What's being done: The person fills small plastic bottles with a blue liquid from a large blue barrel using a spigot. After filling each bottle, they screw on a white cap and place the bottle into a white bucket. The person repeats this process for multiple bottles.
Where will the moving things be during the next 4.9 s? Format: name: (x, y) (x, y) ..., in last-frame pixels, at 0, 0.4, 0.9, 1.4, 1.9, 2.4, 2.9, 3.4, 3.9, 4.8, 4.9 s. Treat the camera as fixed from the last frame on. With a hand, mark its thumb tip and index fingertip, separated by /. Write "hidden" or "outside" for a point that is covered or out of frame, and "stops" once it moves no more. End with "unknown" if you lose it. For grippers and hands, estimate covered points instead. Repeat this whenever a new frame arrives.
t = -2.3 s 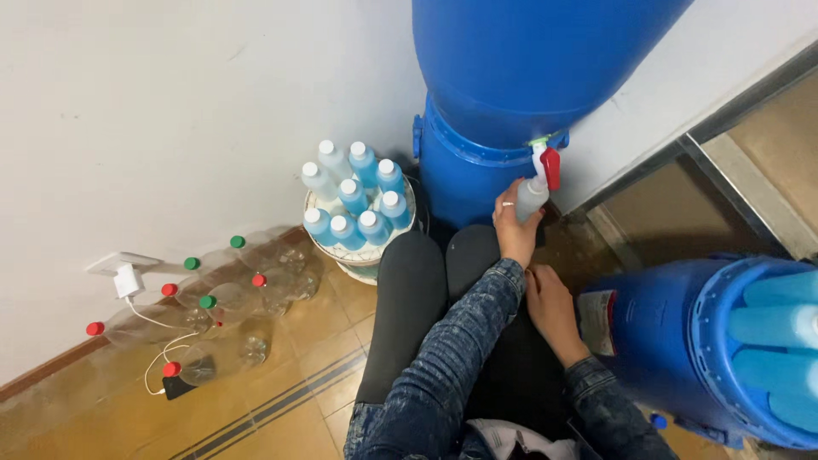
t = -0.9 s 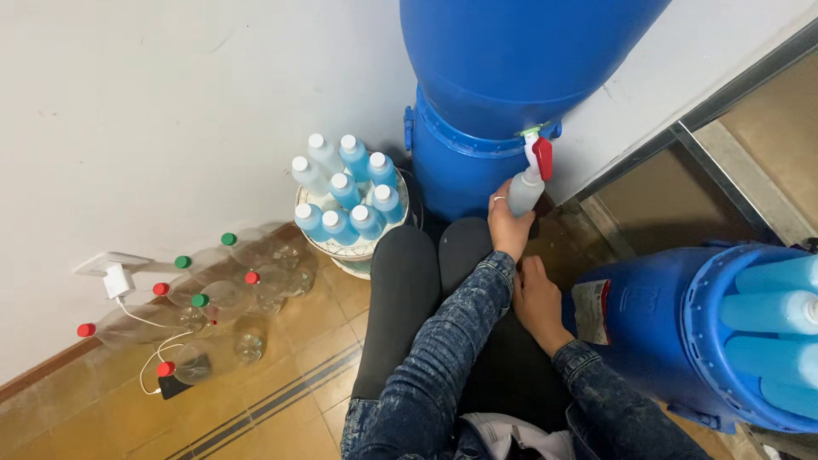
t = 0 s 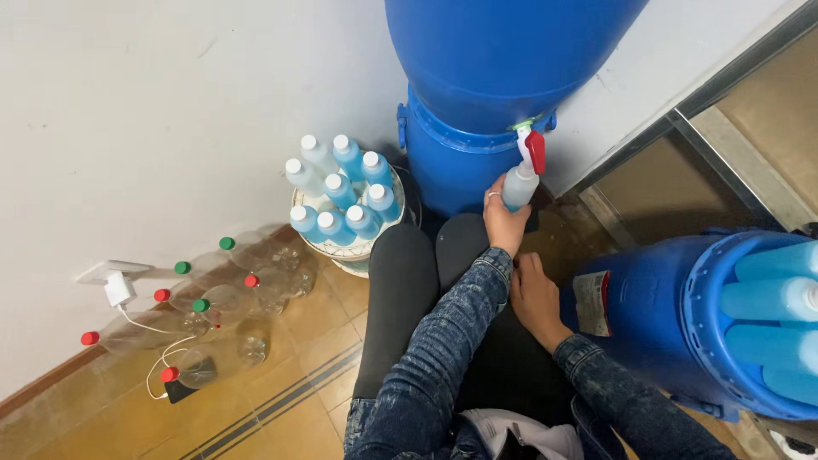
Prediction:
red spigot handle: (537, 151) (537, 151) (538, 142) (533, 142) (534, 140) (533, 139) (532, 139) (532, 137) (532, 135) (550, 137) (550, 137)
right hand: (516, 268)/(512, 265) (540, 240)/(537, 232) (528, 155)/(554, 151) (534, 156)/(551, 153) (543, 153)/(553, 151) (551, 151)/(557, 152) (551, 147)/(556, 150) (549, 138)/(551, 141) (551, 133)/(546, 131) (535, 267)/(548, 244) (533, 265)/(542, 242)

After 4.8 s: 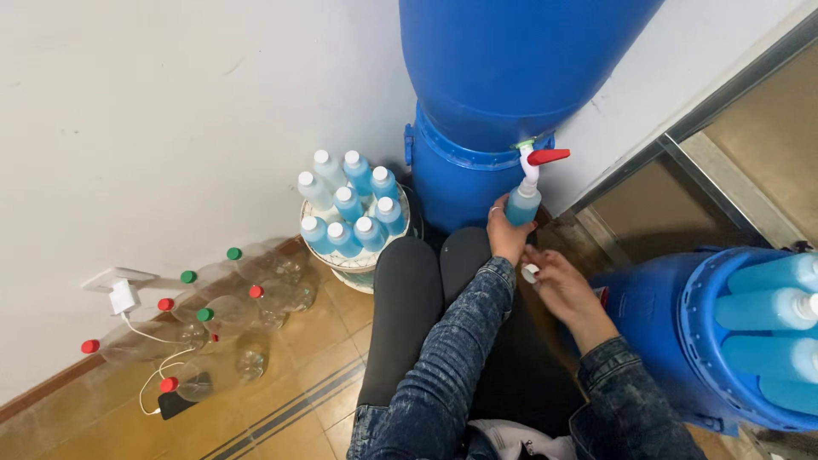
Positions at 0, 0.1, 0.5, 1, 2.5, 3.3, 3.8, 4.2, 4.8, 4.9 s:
small plastic bottle: (521, 206) (522, 206) (524, 206) (549, 225) (553, 231) (561, 233) (459, 229) (269, 206) (285, 207) (288, 208)
white bottle cap: (529, 272) (529, 272) (546, 267) (589, 217) (570, 220) (580, 224) (455, 211) (250, 189) (273, 200) (276, 200)
left hand: (535, 221)/(509, 193) (537, 222)/(509, 193) (536, 225)/(512, 197) (554, 251)/(544, 212) (554, 256)/(551, 218) (571, 251)/(570, 205) (480, 248)/(456, 203) (302, 216)/(260, 195) (292, 225)/(274, 198) (295, 225)/(280, 198)
right hand: (533, 279)/(546, 257) (531, 276)/(540, 255) (557, 260)/(543, 253) (589, 216)/(594, 200) (566, 224)/(575, 213) (570, 227)/(572, 212) (518, 224)/(514, 210) (445, 260)/(439, 252) (441, 266)/(435, 260) (440, 267)/(434, 260)

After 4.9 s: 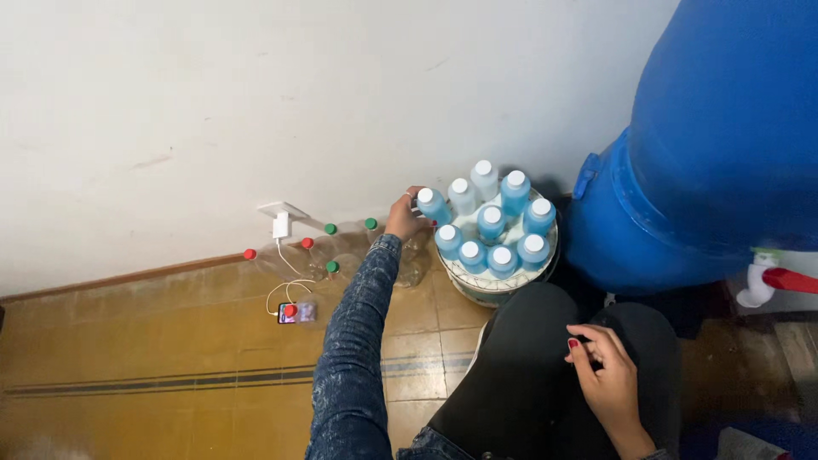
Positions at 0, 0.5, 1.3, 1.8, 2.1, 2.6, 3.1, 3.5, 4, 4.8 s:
small plastic bottle: (464, 198) (464, 198) (464, 198) (427, 171) (551, 259) (764, 382) (736, 362) (729, 356) (717, 331) (711, 300)
white bottle cap: (459, 185) (459, 185) (459, 185) (433, 158) (576, 251) (804, 393) (796, 377) (777, 360) hidden hidden
red spigot handle: (790, 281) (790, 281) (790, 281) (790, 281) (790, 281) (790, 281) (790, 281) (790, 281) (788, 278) (768, 266)
left hand: (434, 223)/(429, 192) (434, 225)/(437, 198) (430, 170)/(428, 165) (443, 165)/(427, 151) (582, 252)/(582, 206) (762, 407)/(793, 366) (753, 394)/(733, 346) (736, 383)/(735, 335) (732, 359)/(714, 306) (728, 321)/(702, 278)
right hand: (574, 342)/(568, 330) (572, 342)/(565, 330) (566, 340)/(560, 329) (572, 343)/(565, 332) (650, 349)/(657, 321) (785, 383)/(808, 399) (817, 403)/(790, 406) (771, 362)/(760, 341) outside (758, 274)/(811, 283)

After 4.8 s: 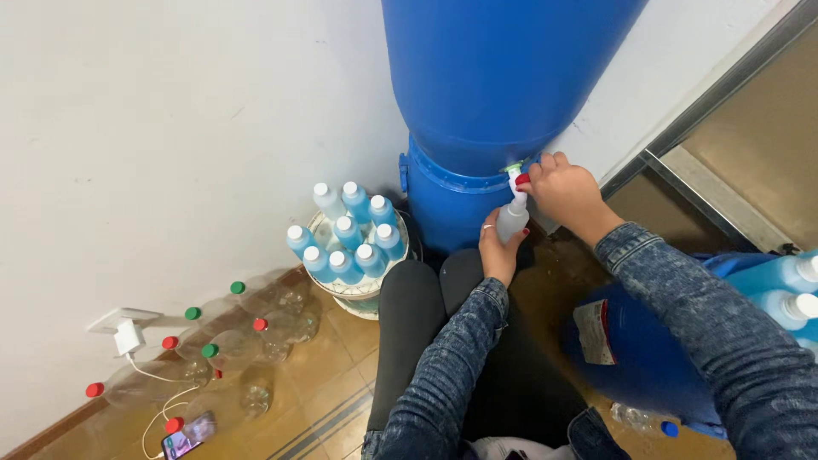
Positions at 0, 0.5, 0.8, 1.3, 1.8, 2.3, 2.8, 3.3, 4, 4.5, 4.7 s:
right hand: (518, 186)/(543, 179) (515, 177)/(530, 173) stops

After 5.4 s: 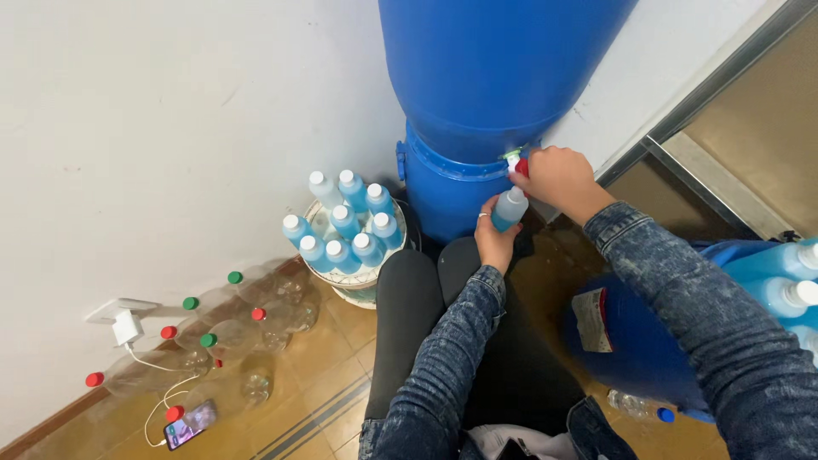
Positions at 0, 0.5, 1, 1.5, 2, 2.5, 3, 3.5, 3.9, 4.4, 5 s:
small plastic bottle: (507, 210) (509, 210) (510, 209) (511, 212) (509, 212) (508, 213) (526, 229) (537, 235) (538, 235) (539, 235) (507, 231)
white bottle cap: hidden hidden hidden hidden hidden hidden (558, 212) (551, 220) (551, 220) (551, 221) (519, 214)
left hand: (521, 223)/(499, 196) (521, 223)/(499, 195) (523, 223)/(500, 195) (523, 226)/(500, 196) (520, 224)/(498, 197) (521, 228)/(499, 200) (535, 248)/(517, 214) (540, 254)/(533, 217) (544, 254)/(536, 217) (545, 253)/(538, 217) (525, 248)/(507, 199)
right hand: (514, 178)/(540, 175) (514, 193)/(537, 185) (530, 188)/(536, 174) (537, 168)/(530, 169) (539, 163)/(528, 161) (557, 190)/(545, 161) (552, 214)/(549, 203) (547, 225)/(531, 216) (539, 231)/(547, 216) (551, 226)/(575, 231) (532, 225)/(512, 202)

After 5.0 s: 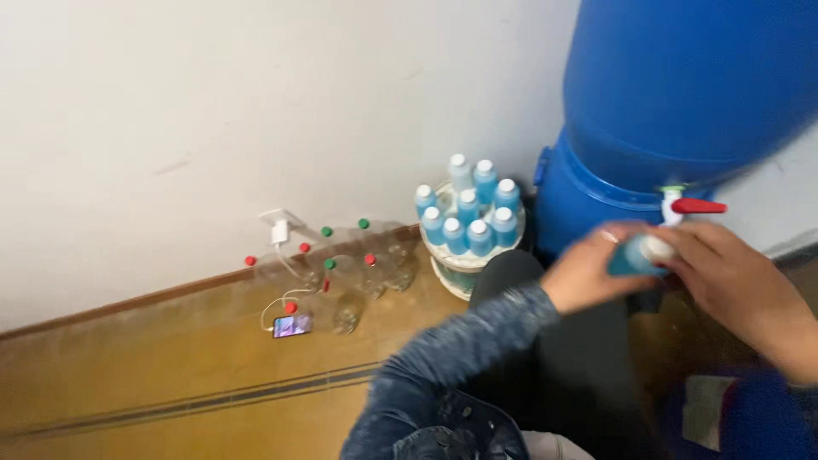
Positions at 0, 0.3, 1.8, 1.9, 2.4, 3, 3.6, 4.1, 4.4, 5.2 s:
small plastic bottle: (635, 257) (492, 145) (443, 191) (443, 192) (446, 191) stops
white bottle cap: (657, 248) (496, 117) hidden hidden hidden (444, 170) stops
small plastic bottle: (460, 176) hidden (500, 121) (516, 127) (553, 168) (670, 329) (695, 337) (644, 274) (645, 262) (652, 244)
white bottle cap: (458, 161) hidden (528, 126) (546, 132) (589, 169) (717, 304) (753, 309) hidden hidden hidden
red spigot handle: (698, 206) (698, 206) (698, 206) (698, 206) (698, 206) (698, 206) (698, 206) (693, 209) (686, 206) (680, 202)
left hand: (650, 284)/(648, 229) (499, 160)/(484, 119) (431, 191)/(441, 174) (431, 188)/(441, 174) (442, 195)/(443, 168) (673, 351)/(682, 302) (702, 362)/(706, 312) (669, 286)/(641, 251) (667, 277)/(642, 241) (667, 267)/(645, 228)
right hand: (668, 264)/(652, 233) (581, 191)/(576, 162) (521, 154)/(523, 130) (538, 161)/(544, 137) (578, 196)/(590, 168) (709, 282)/(714, 298) (778, 278)/(725, 265) (687, 219)/(706, 195) (684, 217)/(707, 202) (671, 210)/(703, 219)

